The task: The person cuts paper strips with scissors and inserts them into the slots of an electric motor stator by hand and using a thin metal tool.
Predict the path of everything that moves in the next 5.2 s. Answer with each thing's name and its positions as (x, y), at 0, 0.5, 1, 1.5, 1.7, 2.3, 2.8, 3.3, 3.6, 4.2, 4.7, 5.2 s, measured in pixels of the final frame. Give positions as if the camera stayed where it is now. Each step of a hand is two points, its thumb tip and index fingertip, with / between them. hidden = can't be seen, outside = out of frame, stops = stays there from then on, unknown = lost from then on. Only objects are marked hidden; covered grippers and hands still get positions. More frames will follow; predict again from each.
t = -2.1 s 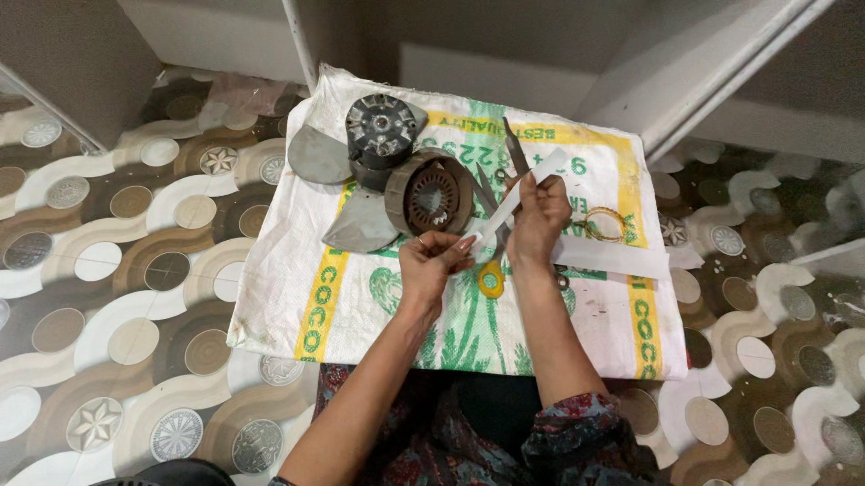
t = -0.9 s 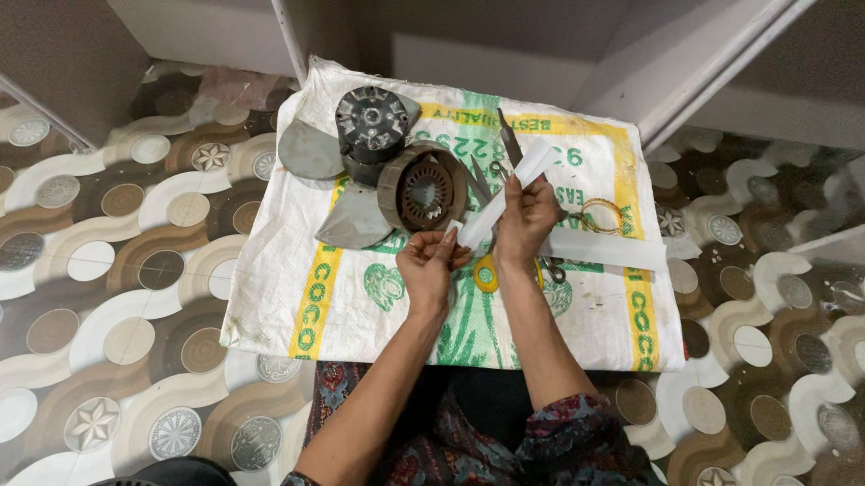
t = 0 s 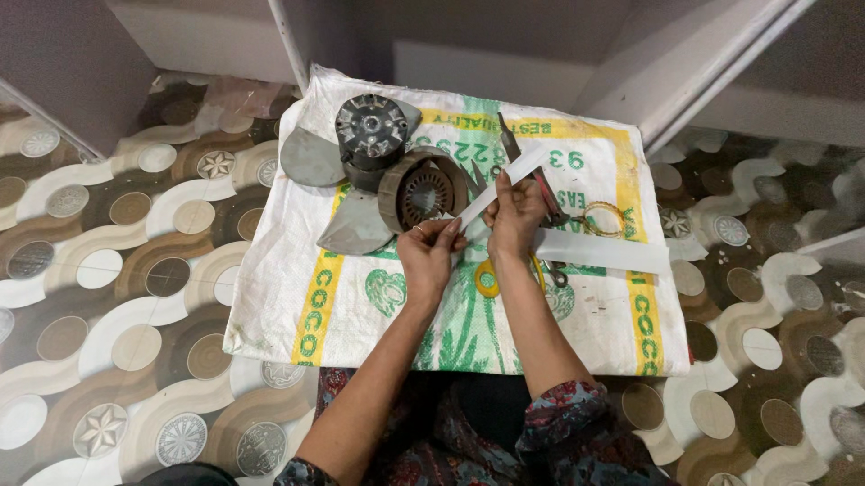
narrow white paper strip: (497, 188) (504, 187) (510, 197) (513, 195) (513, 195) (514, 196) (516, 199) stops
left hand: (456, 222)/(460, 223) (454, 220)/(461, 223) (462, 228)/(462, 224) (461, 221)/(468, 225) (461, 221)/(467, 225) (444, 221)/(442, 212) (452, 219)/(456, 219) stops
right hand: (503, 173)/(507, 187) (483, 202)/(484, 199) (479, 212)/(480, 209) (480, 212)/(480, 210) (479, 213)/(480, 212) (481, 211)/(481, 212) (483, 211)/(484, 212) (481, 213)/(483, 215) (489, 210)/(485, 211) (484, 210)/(481, 212) (477, 215)/(480, 215) (476, 215)/(479, 214)

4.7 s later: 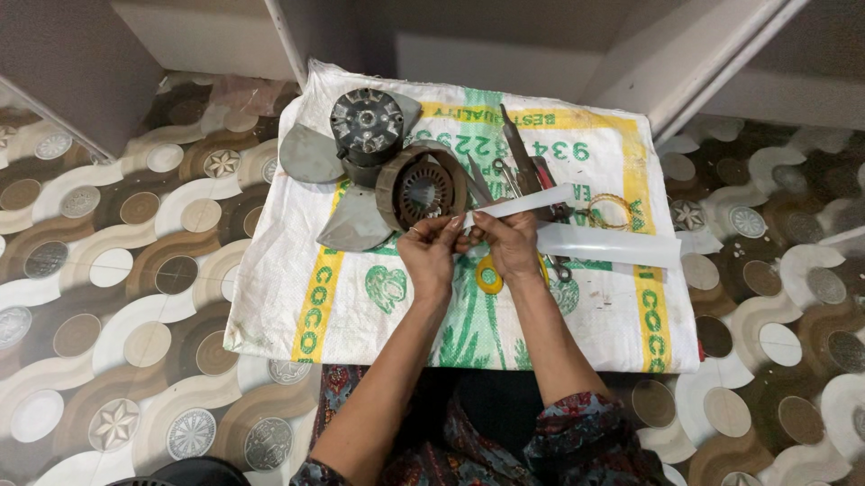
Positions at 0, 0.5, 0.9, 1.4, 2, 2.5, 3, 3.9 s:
yellow-handled scissors: (491, 255) (491, 255) (491, 255) (491, 255) (493, 233) (508, 255) (507, 285) (492, 248)
narrow white paper strip: (518, 204) (518, 205) (516, 204) (513, 203) (490, 186) (483, 178) (474, 156) (507, 178)
left hand: (458, 218)/(458, 218) (457, 221)/(459, 221) (458, 221)/(460, 223) (458, 221)/(461, 223) (440, 208)/(444, 217) (438, 201)/(441, 208) (433, 184)/(437, 192) (457, 197)/(459, 203)
right hand: (478, 216)/(481, 216) (477, 216)/(479, 215) (475, 219)/(476, 216) (472, 220)/(470, 219) (482, 271)/(503, 237) (516, 273)/(522, 252) (529, 319)/(516, 300) (522, 276)/(508, 276)

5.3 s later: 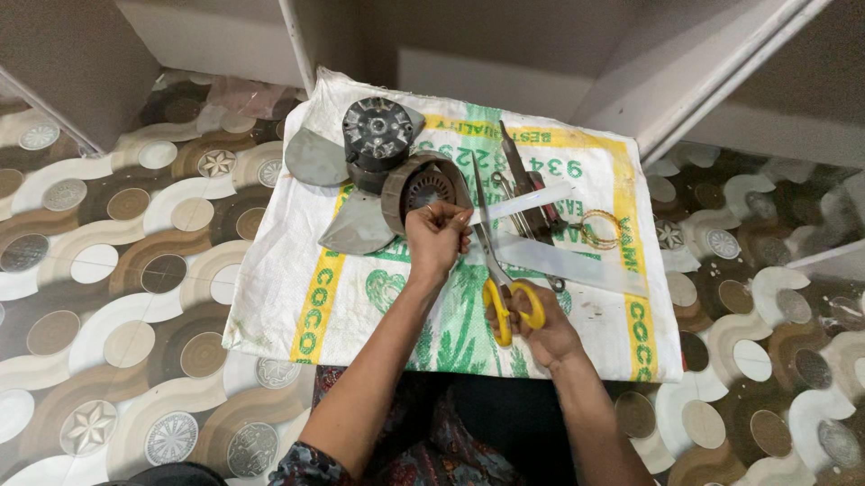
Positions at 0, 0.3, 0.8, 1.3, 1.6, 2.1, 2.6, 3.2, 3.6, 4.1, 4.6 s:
yellow-handled scissors: (492, 263) (492, 258) (492, 261) (499, 259) (522, 233) (518, 193) (539, 173) stops
narrow white paper strip: (522, 203) (517, 191) (520, 195) (530, 200) (530, 200) hidden hidden (545, 188) hidden hidden hidden
wide translucent paper strip: (562, 265) (562, 265) (562, 265) (562, 265) (562, 265) (562, 265) (562, 265) (562, 265) (572, 252) (556, 243) (518, 213)
left hand: (468, 211)/(469, 217) (466, 200)/(464, 208) (470, 202)/(471, 209) (483, 213)/(481, 221) (458, 242)/(457, 238) (460, 268)/(449, 234) (407, 231)/(394, 213) (422, 213)/(375, 190) (426, 213)/(379, 190) (427, 216)/(381, 193) (414, 216)/(382, 192)
right hand: (517, 294)/(496, 294) (520, 291)/(500, 286) (504, 307)/(500, 299) (509, 309)/(511, 306) (522, 269)/(524, 264) (523, 228)/(541, 198) (532, 220)/(508, 204) (540, 194)/(541, 188) (494, 261)/(498, 232) (508, 238)/(518, 225) (492, 182)/(506, 171)

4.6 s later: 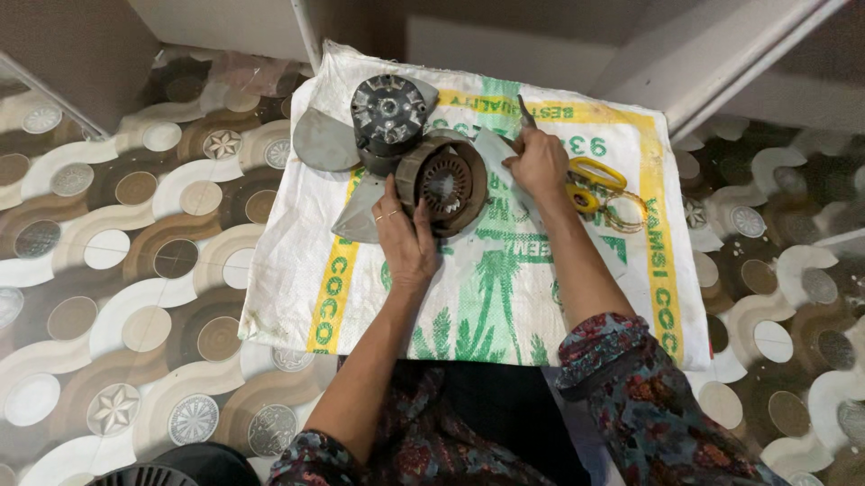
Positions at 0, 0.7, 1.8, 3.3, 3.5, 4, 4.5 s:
left hand: (420, 203)/(387, 178) (413, 201)/(386, 176) (482, 224)/(469, 203) (483, 222)/(484, 224) (485, 224)/(486, 224) (482, 221)/(479, 227) (488, 224)/(483, 231)
right hand: (502, 164)/(517, 153) (464, 235)/(467, 229) (490, 220)/(491, 212) (488, 224)/(486, 216) stops

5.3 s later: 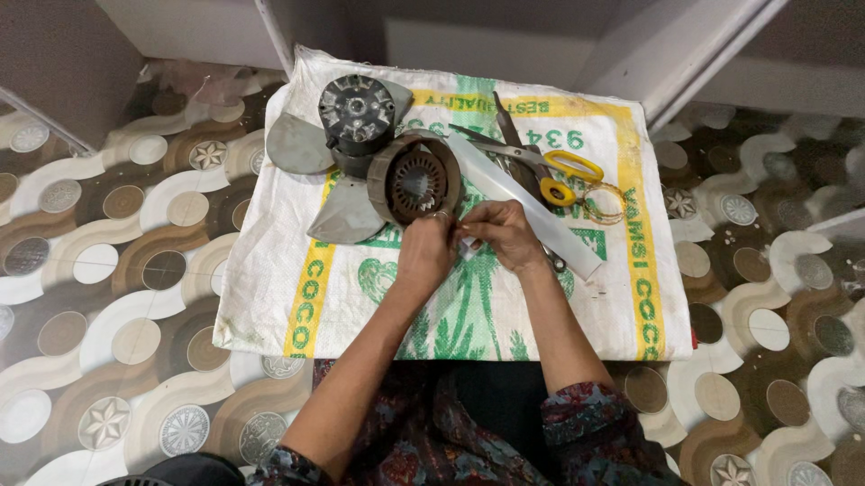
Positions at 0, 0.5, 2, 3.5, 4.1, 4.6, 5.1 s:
yellow-handled scissors: (531, 158) (531, 158) (531, 158) (531, 158) (531, 158) (539, 165) (534, 200)
small folded paper piece: (468, 242) (469, 220) hidden (466, 250) (469, 253) (459, 243) (469, 246)
left hand: (460, 231)/(452, 229) (462, 211)/(467, 216) (465, 216)/(458, 213) (461, 212)/(462, 218) (458, 224)/(450, 223) (458, 250)/(452, 247) (455, 279)/(454, 268)
right hand: (469, 227)/(468, 222) (476, 211)/(476, 211) (471, 226)/(466, 222) (472, 224)/(470, 222) (496, 197)/(494, 193) (494, 149)/(496, 128) (470, 183)/(495, 151)

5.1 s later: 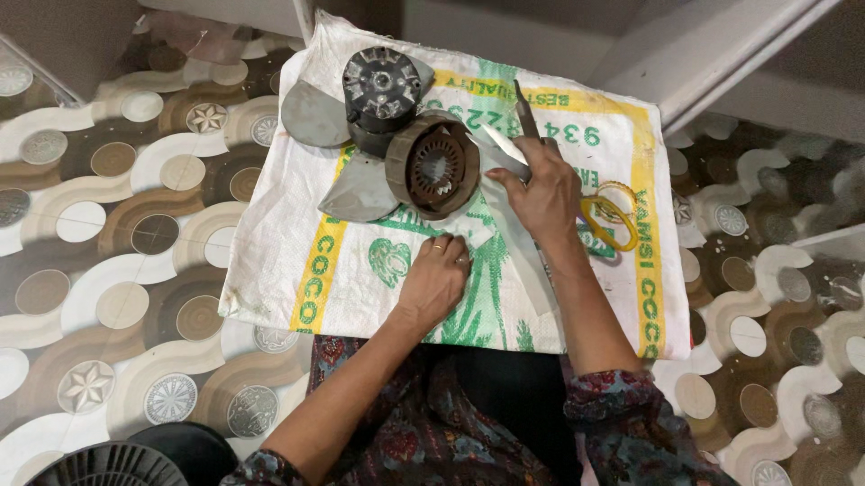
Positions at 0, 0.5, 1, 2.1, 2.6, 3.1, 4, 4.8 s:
yellow-handled scissors: (554, 194) (570, 246) (568, 248) (569, 238) (569, 234) (567, 233) stops
small folded paper piece: (477, 236) (464, 231) (464, 235) (467, 232) (464, 228) stops
left hand: (460, 269)/(460, 258) (455, 267)/(457, 247) (456, 263)/(456, 245) (456, 264)/(462, 239) (456, 263)/(462, 239) (457, 263)/(461, 237) (460, 259)/(461, 245) (459, 265)/(459, 253)
right hand: (487, 173)/(514, 143) (490, 239)/(502, 222) (482, 236)/(496, 228) (489, 232)/(498, 232) (484, 232)/(497, 233) (491, 228)/(494, 231) (484, 231)/(496, 234) (498, 231)/(494, 232)

